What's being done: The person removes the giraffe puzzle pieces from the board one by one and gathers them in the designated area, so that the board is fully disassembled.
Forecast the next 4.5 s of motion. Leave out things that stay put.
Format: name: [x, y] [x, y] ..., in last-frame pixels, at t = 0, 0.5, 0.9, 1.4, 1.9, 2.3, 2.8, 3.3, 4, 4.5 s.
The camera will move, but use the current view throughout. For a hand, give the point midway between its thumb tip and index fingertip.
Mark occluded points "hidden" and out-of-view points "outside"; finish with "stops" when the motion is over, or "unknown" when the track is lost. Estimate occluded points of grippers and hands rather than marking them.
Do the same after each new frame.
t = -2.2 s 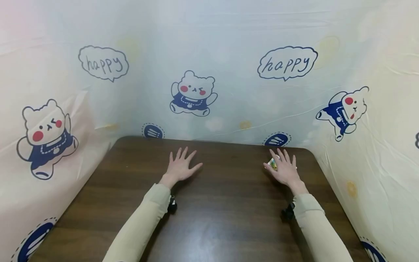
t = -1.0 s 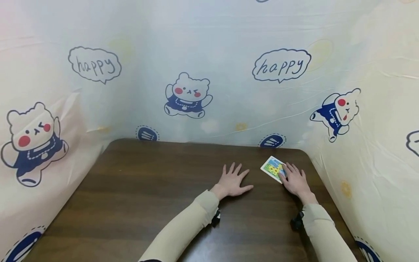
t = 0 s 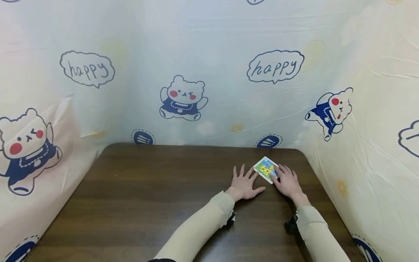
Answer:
square giraffe puzzle board: [267, 169] [262, 168] [259, 168] [250, 168] [249, 168] [241, 169] [236, 170] [232, 171] [225, 172] [215, 173]
right hand: [267, 171] [263, 172] [261, 171] [252, 171] [251, 169] [242, 171] [237, 170] [233, 175] [225, 176] [215, 175]

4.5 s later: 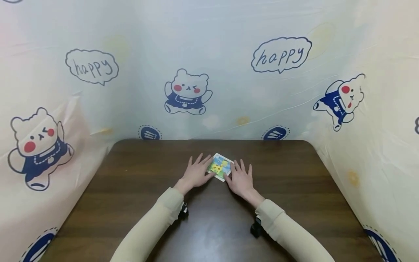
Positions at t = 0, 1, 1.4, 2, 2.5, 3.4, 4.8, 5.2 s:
square giraffe puzzle board: [221, 167] [201, 172] [197, 173] [191, 173] stops
blue and white puzzle piece: hidden [195, 164] [190, 167] [185, 167] stops
yellow and blue puzzle piece: hidden [203, 166] [198, 167] [193, 167] [192, 168] hidden hidden hidden
left hand: [207, 166] [189, 172] [184, 175] [177, 175] [175, 175] unknown
right hand: [221, 169] [203, 174] [198, 175] [195, 172] [187, 168] [180, 169] stops

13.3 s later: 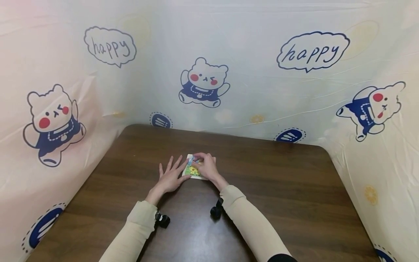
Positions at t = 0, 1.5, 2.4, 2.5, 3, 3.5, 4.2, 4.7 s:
blue and white puzzle piece: [194, 158] [233, 156] [237, 156] stops
right hand: [186, 160] [228, 156] [232, 156] [232, 155] [226, 154] [200, 161] [192, 161] [191, 160]

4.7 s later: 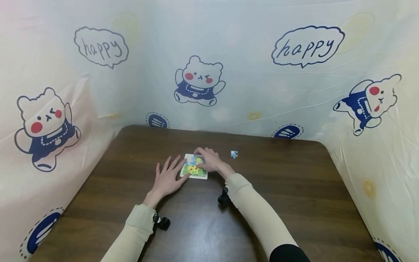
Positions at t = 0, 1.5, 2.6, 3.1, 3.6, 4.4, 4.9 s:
yellow and blue puzzle piece: [198, 159] [199, 159] [226, 154] [248, 152] [253, 153] stops
right hand: [188, 160] [192, 159] [222, 155] [244, 153] [250, 153] [254, 155] [241, 154]

